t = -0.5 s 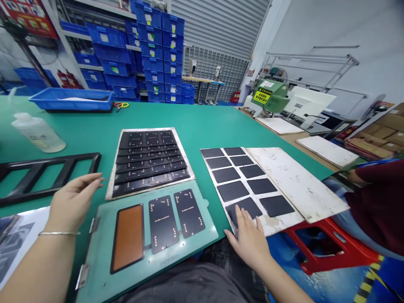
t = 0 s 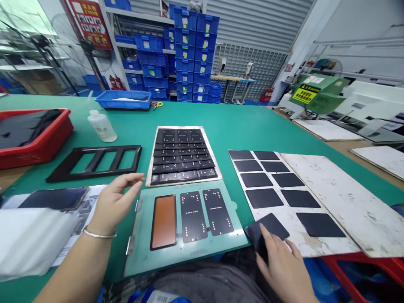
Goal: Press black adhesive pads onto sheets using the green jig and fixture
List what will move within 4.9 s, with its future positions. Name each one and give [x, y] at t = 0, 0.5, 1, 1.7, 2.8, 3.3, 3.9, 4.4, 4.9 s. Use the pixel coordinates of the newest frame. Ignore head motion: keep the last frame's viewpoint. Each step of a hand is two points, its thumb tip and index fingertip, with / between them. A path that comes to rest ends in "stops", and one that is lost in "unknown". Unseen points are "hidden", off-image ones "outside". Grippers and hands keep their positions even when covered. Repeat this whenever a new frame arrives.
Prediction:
worn white board: [344, 198] [344, 198] [344, 198] [344, 198] [344, 198] [339, 175] [333, 148] [194, 139] [179, 155]
black adhesive pad: [266, 231] [220, 205] [155, 225] [158, 223] [165, 222] stops
left hand: [141, 183]/[142, 176] [154, 241]/[149, 211] [159, 264]/[151, 215] [161, 265]/[150, 215] [166, 276]/[170, 232] [180, 227]/[180, 196] [190, 217]/[186, 195] [173, 160]/[170, 152] [155, 170]/[153, 167]
right hand: [262, 252]/[259, 228] [230, 186]/[229, 168] [161, 204]/[162, 195] [164, 202]/[166, 195] [231, 184]/[229, 176] unknown

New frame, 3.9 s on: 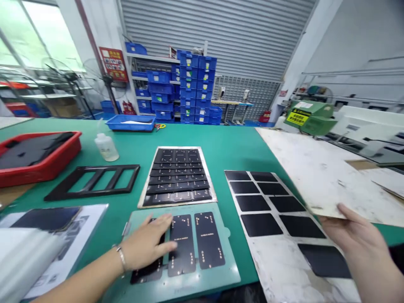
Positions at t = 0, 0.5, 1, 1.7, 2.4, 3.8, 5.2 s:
worn white board: [322, 173] [182, 162] [172, 175] [174, 170] stops
green hinged jig lid: [180, 251] [180, 251] [180, 251] [180, 251] [173, 234] outside outside
black sheet with pads: [182, 244] [182, 244] [182, 244] [182, 244] [182, 244] [177, 245] [185, 188]
left hand: [176, 244]/[176, 218] [165, 181]/[164, 173] [150, 190]/[148, 187] [164, 272]/[166, 238] outside/[128, 236] [109, 278]/[120, 254] [158, 188]/[156, 191]
right hand: [334, 202]/[326, 189] [204, 182]/[208, 175] [207, 196]/[211, 192] [213, 236]/[218, 210] unknown

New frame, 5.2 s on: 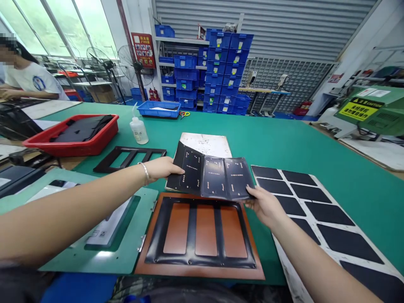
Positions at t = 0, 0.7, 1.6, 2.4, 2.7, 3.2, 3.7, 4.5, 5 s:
black sheet with pads: [213, 177] [205, 176] stops
black three-window frame sheet: [131, 158] [131, 158] [135, 161] [140, 139] [164, 124] [207, 209] [200, 229] [202, 233] [202, 233]
left hand: [188, 173]/[186, 175] [171, 173]/[169, 172] [137, 171]/[137, 169] [136, 144]/[133, 142] [159, 130]/[155, 134] [194, 210]/[197, 202] [154, 244]/[162, 244] [151, 271]/[157, 268] [162, 289]/[176, 267]
right hand: [244, 188]/[244, 191] [234, 184]/[238, 188] [241, 222]/[240, 207] [240, 219]/[236, 208] [233, 199]/[227, 187] [241, 192]/[238, 197] [242, 254]/[231, 253] [234, 275]/[228, 271] [233, 271]/[227, 269]

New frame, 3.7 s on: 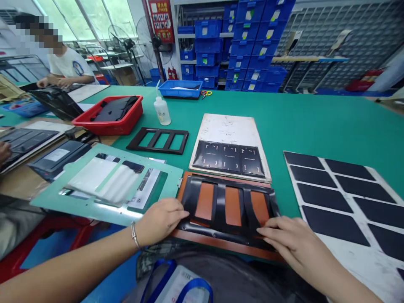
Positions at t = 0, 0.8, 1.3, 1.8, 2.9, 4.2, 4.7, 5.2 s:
green hinged jig lid: [112, 183] [112, 183] [112, 183] [112, 183] [112, 183] hidden [237, 212] [231, 209]
black three-window frame sheet: [229, 206] [226, 210] [227, 211] [229, 210] [247, 210] stops
black adhesive pad: [335, 226] [335, 226] [335, 226] [335, 226] [335, 226] [338, 221] [345, 221] [313, 206]
left hand: [183, 213]/[190, 214] [180, 234]/[185, 232] [190, 249]/[201, 235] [209, 255]/[222, 240] [205, 194]/[199, 176] unknown
right hand: [271, 236]/[258, 232] [258, 252]/[252, 247] [257, 248]/[251, 245] [252, 261]/[238, 240] [257, 201]/[264, 186] [302, 221]/[324, 211] [339, 228]/[357, 205] [321, 193]/[328, 170]

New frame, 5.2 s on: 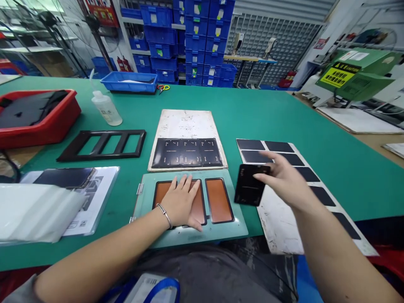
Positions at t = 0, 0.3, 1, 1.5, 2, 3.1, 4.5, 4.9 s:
black adhesive pad: [251, 184] [222, 196] [219, 200] stops
black adhesive pad: [264, 172] [264, 172] [264, 172] [264, 172] [257, 171] [191, 201] [189, 206] [189, 206]
black adhesive pad: [255, 157] [255, 157] [255, 157] [255, 157] [255, 157] [255, 157] [252, 156] [234, 152]
left hand: [205, 231]/[201, 182] [206, 233]/[205, 185] [206, 232]/[207, 186] [204, 234]/[208, 187] [202, 233]/[206, 186] [181, 235]/[183, 184] stops
right hand: [255, 173]/[259, 153] [222, 182]/[218, 170] [217, 194]/[213, 179] [232, 177]/[230, 168] [249, 174]/[257, 161] [192, 183]/[190, 177] [245, 161]/[253, 148] [245, 140]/[256, 122]

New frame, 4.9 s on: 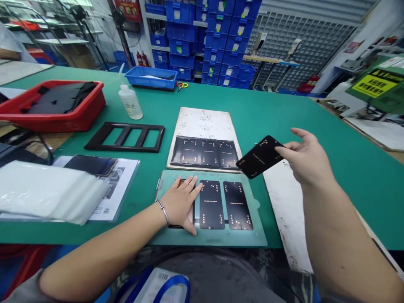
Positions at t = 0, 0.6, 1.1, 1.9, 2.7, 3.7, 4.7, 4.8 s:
green hinged jig lid: [210, 209] [210, 209] [210, 209] [210, 209] [210, 209] [210, 209] [127, 162] [26, 158]
black adhesive pad: [260, 157] [182, 202] stops
left hand: [197, 236]/[202, 185] [179, 241]/[172, 190] [179, 243]/[172, 189] [179, 239]/[176, 192] [179, 242]/[180, 192] [197, 270]/[210, 210] [152, 229]/[137, 190] [130, 229]/[126, 198]
right hand: [276, 146]/[289, 128] [187, 181]/[184, 175] [185, 182]/[181, 178] [190, 196]/[186, 182] [188, 234]/[191, 197] [234, 203]/[242, 180] [233, 196]/[235, 167] [213, 212]/[213, 185]

